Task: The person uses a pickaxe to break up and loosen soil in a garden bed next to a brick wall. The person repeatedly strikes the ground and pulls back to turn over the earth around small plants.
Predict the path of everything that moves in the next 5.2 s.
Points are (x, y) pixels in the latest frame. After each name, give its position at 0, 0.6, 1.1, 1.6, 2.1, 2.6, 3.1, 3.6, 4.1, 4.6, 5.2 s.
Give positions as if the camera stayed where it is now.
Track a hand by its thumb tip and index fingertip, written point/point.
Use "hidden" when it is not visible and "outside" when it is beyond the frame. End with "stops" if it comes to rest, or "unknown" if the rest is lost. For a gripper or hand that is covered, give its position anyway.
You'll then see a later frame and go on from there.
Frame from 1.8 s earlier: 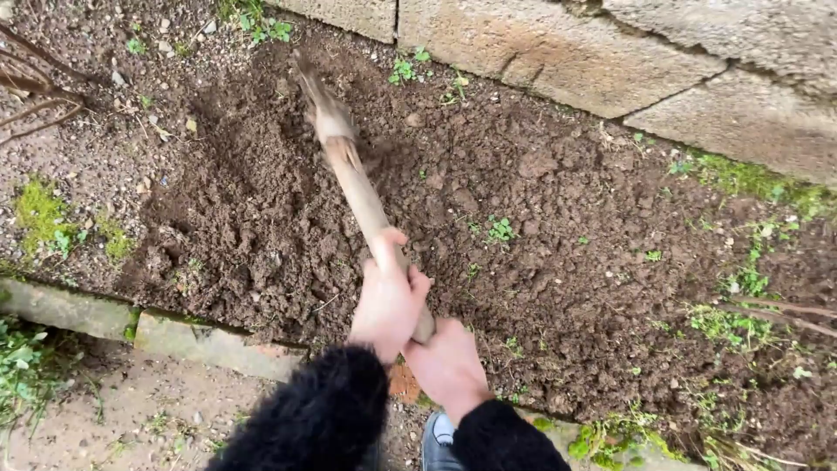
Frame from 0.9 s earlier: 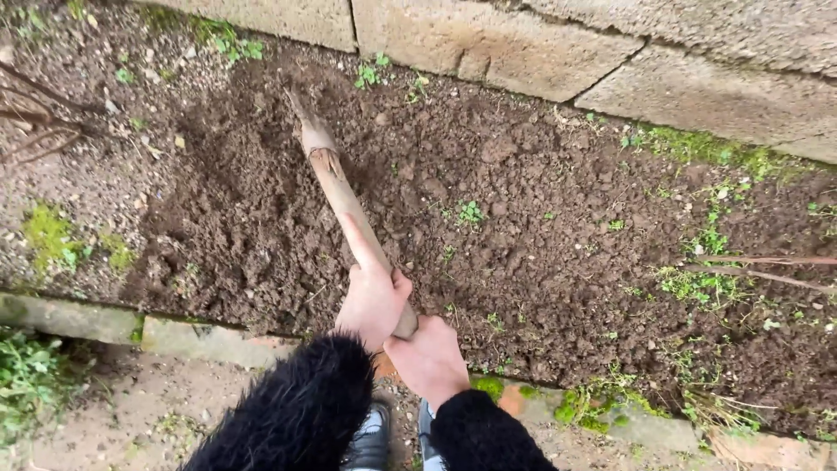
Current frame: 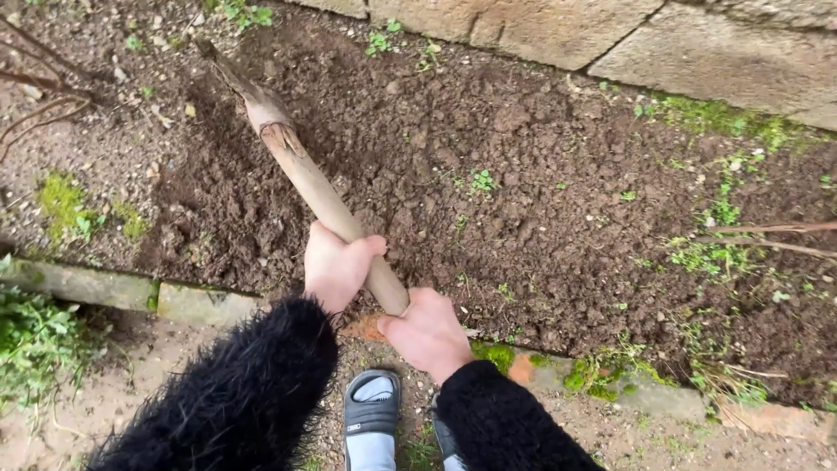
wooden-handled pickaxe: (318, 194) (371, 222) (487, 165) (522, 180) (500, 198) (511, 213) (471, 207) (480, 212) (412, 220) (385, 269) (335, 361)
left hand: (383, 246)/(341, 231) (429, 274)/(352, 245) (524, 236)/(472, 176) (544, 262)/(494, 197) (528, 268)/(489, 212) (547, 297)/(499, 231) (510, 283)/(465, 228) (533, 283)/(451, 226) (465, 275)/(405, 240) (417, 327)/(378, 286) (374, 408)/(327, 363)
right hand: (374, 321)/(394, 324) (449, 346)/(457, 352) (498, 308)/(498, 307) (510, 329)/(511, 331) (497, 323)/(500, 332) (509, 362)/(512, 368) (487, 347)/(491, 354) (513, 366)/(516, 367) (485, 384)/(496, 387) (406, 446)/(419, 455) outside

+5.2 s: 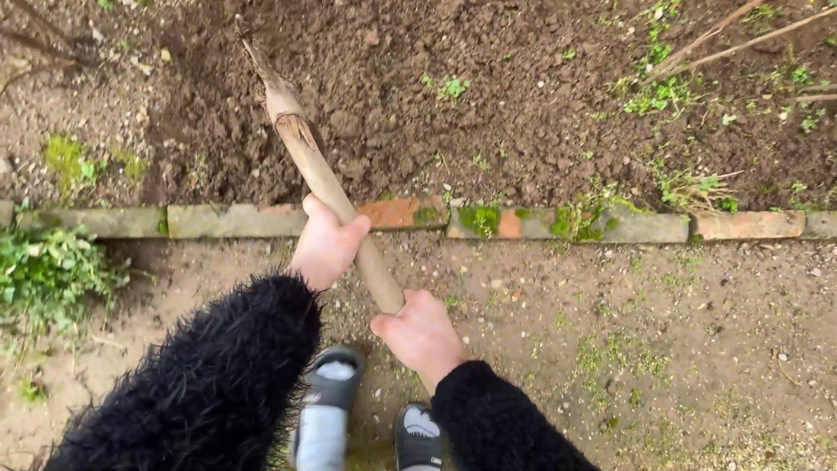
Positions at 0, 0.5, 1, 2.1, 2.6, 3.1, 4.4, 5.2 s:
wooden-handled pickaxe: (320, 177) (275, 226) (231, 278) (111, 430) outside outside outside outside
left hand: (365, 220)/(319, 205) (326, 273)/(283, 253) (282, 335)/(237, 299) outside/(149, 440) (74, 455)/(25, 425) outside outside outside
right hand: (384, 327)/(387, 323) (329, 387)/(344, 377) (263, 462)/(285, 440) outside outside outside outside outside

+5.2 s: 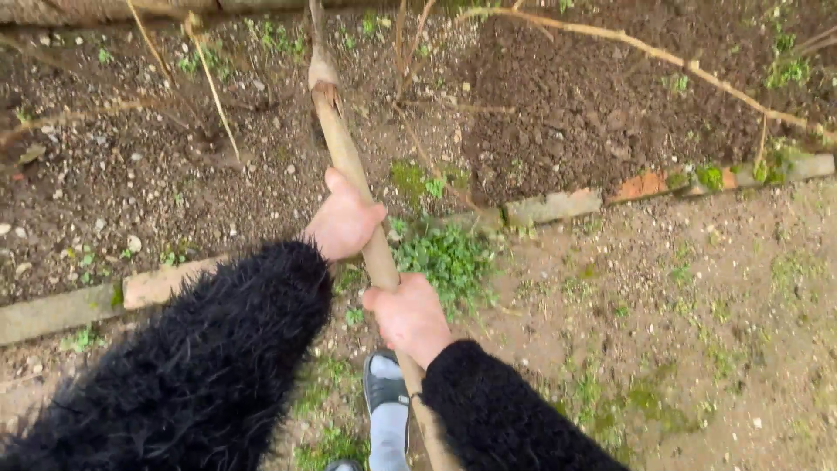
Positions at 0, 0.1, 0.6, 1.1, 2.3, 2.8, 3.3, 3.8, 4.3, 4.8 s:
wooden-handled pickaxe: (343, 150) (338, 138) (323, 127) (355, 150) (363, 113) (367, 173) (341, 191) (337, 159) (312, 207) (335, 162)
left hand: (389, 211)/(340, 176) (384, 197)/(333, 167) (369, 177)/(320, 154) (368, 210)/(369, 203) (382, 162)/(362, 106) (387, 217)/(365, 159) (361, 236)/(335, 183) (362, 202)/(341, 147) (338, 254)/(309, 207) (354, 206)/(331, 154)
right hand: (371, 300)/(376, 310) (368, 286)/(378, 296) (353, 264)/(368, 267) (362, 280)/(368, 285) (366, 210)/(365, 219) (373, 273)/(373, 279) (348, 296)/(350, 296) (340, 270)/(339, 272) (323, 325)/(326, 324) (346, 274)/(345, 272)

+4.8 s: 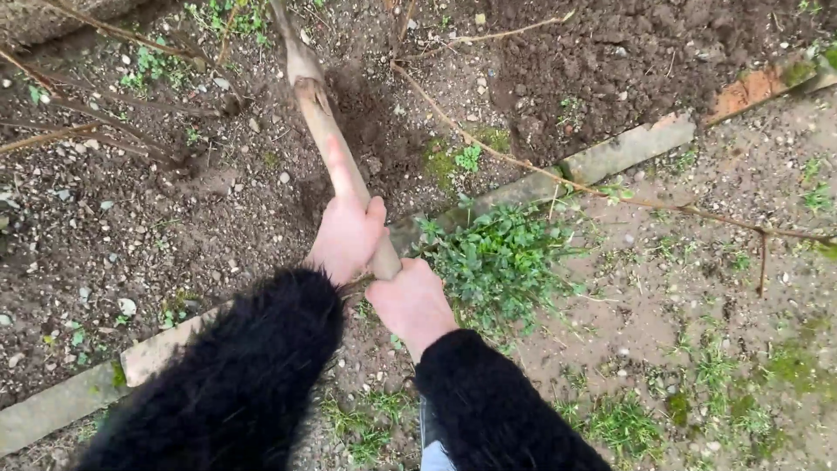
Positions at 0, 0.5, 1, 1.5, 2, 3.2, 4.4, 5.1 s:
wooden-handled pickaxe: (332, 147) (344, 186) (374, 145) (367, 184) (316, 151) (325, 180) (301, 153) (315, 173)
left hand: (373, 201)/(325, 138) (392, 245)/(343, 193) (406, 193)/(370, 136) (402, 240)/(369, 180) (357, 203)/(315, 155) (370, 231)/(335, 179) (351, 215)/(310, 149) (369, 226)/(325, 169)
right hand: (382, 298)/(381, 295) (402, 343)/(401, 337) (399, 264)/(400, 263) (395, 341)/(392, 341) (356, 295)/(357, 291) (371, 323)/(374, 324) (347, 307)/(346, 305) (360, 308)/(374, 305)

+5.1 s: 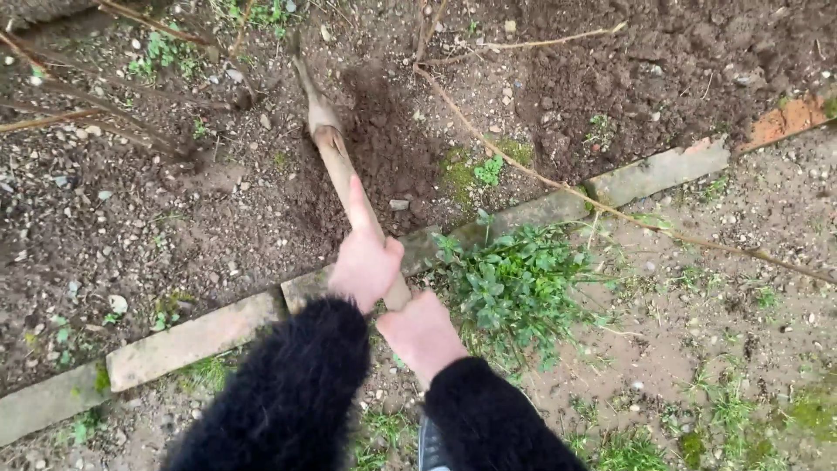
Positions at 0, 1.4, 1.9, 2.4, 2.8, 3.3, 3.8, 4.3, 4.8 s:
wooden-handled pickaxe: (345, 179) (351, 203) (359, 209) (347, 211) (358, 159) (388, 198) (397, 203) (328, 266) (270, 197)
left hand: (399, 240)/(356, 176) (398, 264)/(352, 201) (406, 284)/(358, 206) (400, 286)/(351, 210) (412, 236)/(338, 168) (427, 264)/(371, 208) (441, 289)/(374, 219) (392, 351)/(312, 286) (336, 275)/(257, 209)
right hand: (382, 325)/(395, 320) (390, 353)/(390, 355) (390, 384)/(394, 389) (393, 402)/(393, 410) (402, 339)/(407, 326) (416, 357)/(428, 349) (418, 399)/(425, 402) (392, 445)/(391, 442) (349, 365)/(354, 369)

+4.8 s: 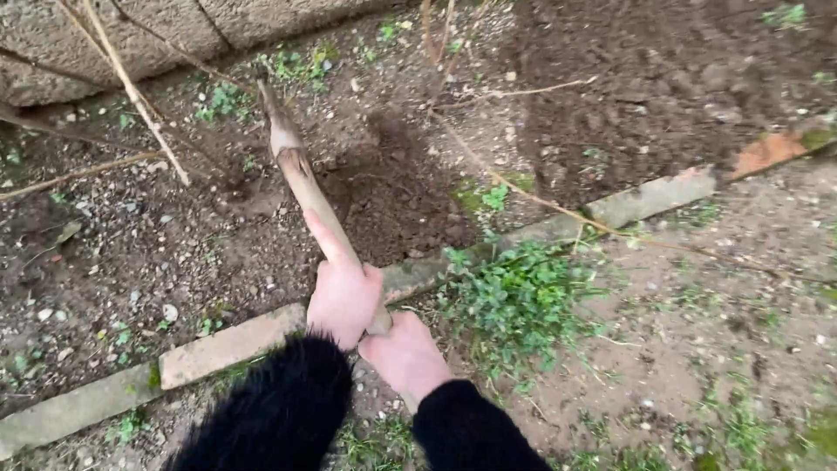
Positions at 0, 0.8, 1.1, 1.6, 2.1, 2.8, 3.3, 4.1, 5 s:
wooden-handled pickaxe: (314, 205) (306, 198) (321, 251) (309, 195) (313, 274) (248, 289) (241, 291) (249, 284) (201, 281)
left hand: (364, 272)/(302, 216) (355, 252)/(302, 210) (372, 309)/(314, 263) (359, 243)/(331, 241) (362, 331)/(298, 284) (322, 306)/(243, 296) (314, 302)/(246, 297) (318, 305)/(254, 294) (274, 301)/(192, 291)
right hand: (374, 349)/(378, 352) (357, 334)/(360, 338) (368, 385)/(378, 387) (355, 320)/(357, 324) (369, 411)/(375, 417) (348, 365)/(362, 356) (362, 367)/(369, 361) (365, 375)/(371, 365) (314, 365)/(329, 358)

